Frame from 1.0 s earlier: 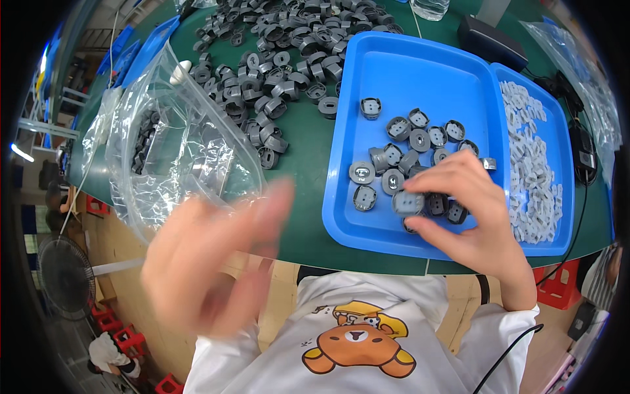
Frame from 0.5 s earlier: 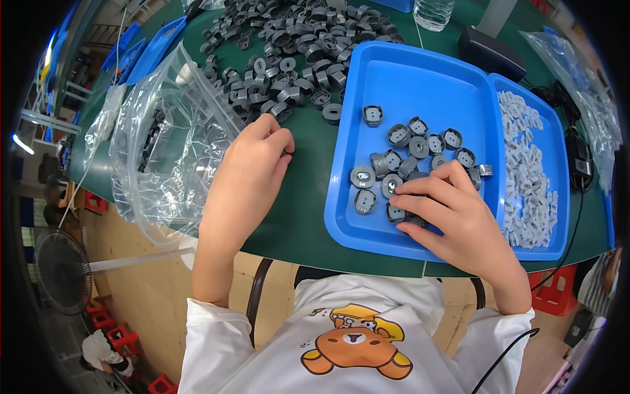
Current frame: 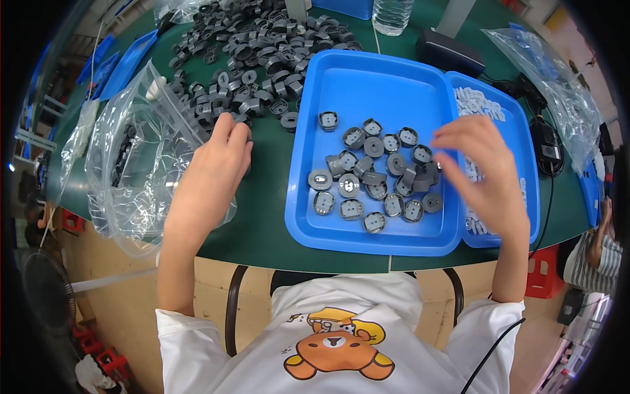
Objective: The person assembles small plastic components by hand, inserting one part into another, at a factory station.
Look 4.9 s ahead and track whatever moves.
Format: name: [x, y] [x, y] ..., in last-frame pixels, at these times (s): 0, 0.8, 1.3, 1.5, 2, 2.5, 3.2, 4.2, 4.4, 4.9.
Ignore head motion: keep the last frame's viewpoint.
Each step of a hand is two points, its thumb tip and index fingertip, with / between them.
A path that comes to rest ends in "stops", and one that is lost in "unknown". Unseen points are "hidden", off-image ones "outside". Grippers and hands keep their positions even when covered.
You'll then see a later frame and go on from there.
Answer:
dark gray round plastic housing: hidden hidden hidden [325, 176] [327, 201] [326, 206] [336, 213] [370, 205] [392, 180] [388, 167]
small light gray plastic insert: hidden hidden [395, 149] [385, 164] [380, 200] [378, 205] [390, 208] [376, 191] [357, 165] [381, 187]
left hand: [246, 151]/[246, 141] [276, 124]/[278, 114] [306, 148]/[327, 132] [354, 176]/[356, 175] [360, 202]/[350, 220] [362, 205]/[348, 220] [370, 217]/[362, 232] [357, 182]/[372, 181] [337, 155]/[340, 158] [363, 191]/[362, 182]
right hand: [443, 167]/[442, 151] [485, 133]/[478, 122] [413, 159]/[395, 134] [406, 173]/[384, 144] [390, 212]/[371, 185] [387, 221]/[374, 191] [383, 223]/[378, 194] [377, 216]/[369, 181] [393, 203]/[398, 162] [396, 188]/[405, 155]

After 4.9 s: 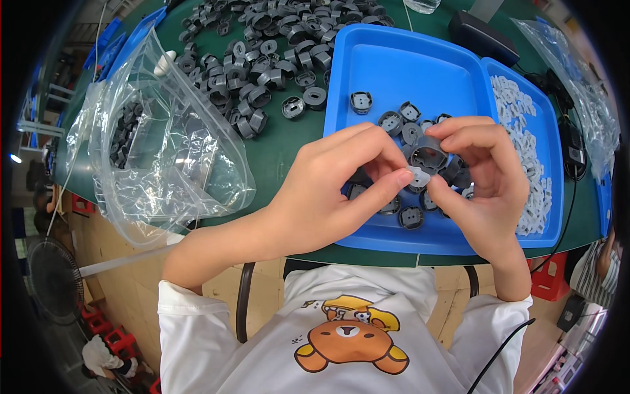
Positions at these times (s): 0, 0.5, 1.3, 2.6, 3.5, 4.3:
dark gray round plastic housing: [426, 156] [428, 157] [423, 170] [423, 180] [426, 205] [410, 201]
small light gray plastic insert: [417, 177] [406, 164] [418, 169] [423, 179] hidden hidden
left hand: [397, 180]/[396, 170] [388, 165]/[386, 167] [401, 174]/[384, 174] [403, 191]/[405, 170] [395, 214]/[432, 187] [396, 212]/[418, 181]
right hand: [432, 178]/[447, 145] [425, 187]/[421, 132] [414, 190]/[450, 168] [412, 196]/[448, 183] [423, 211]/[410, 185] [419, 203]/[405, 182]

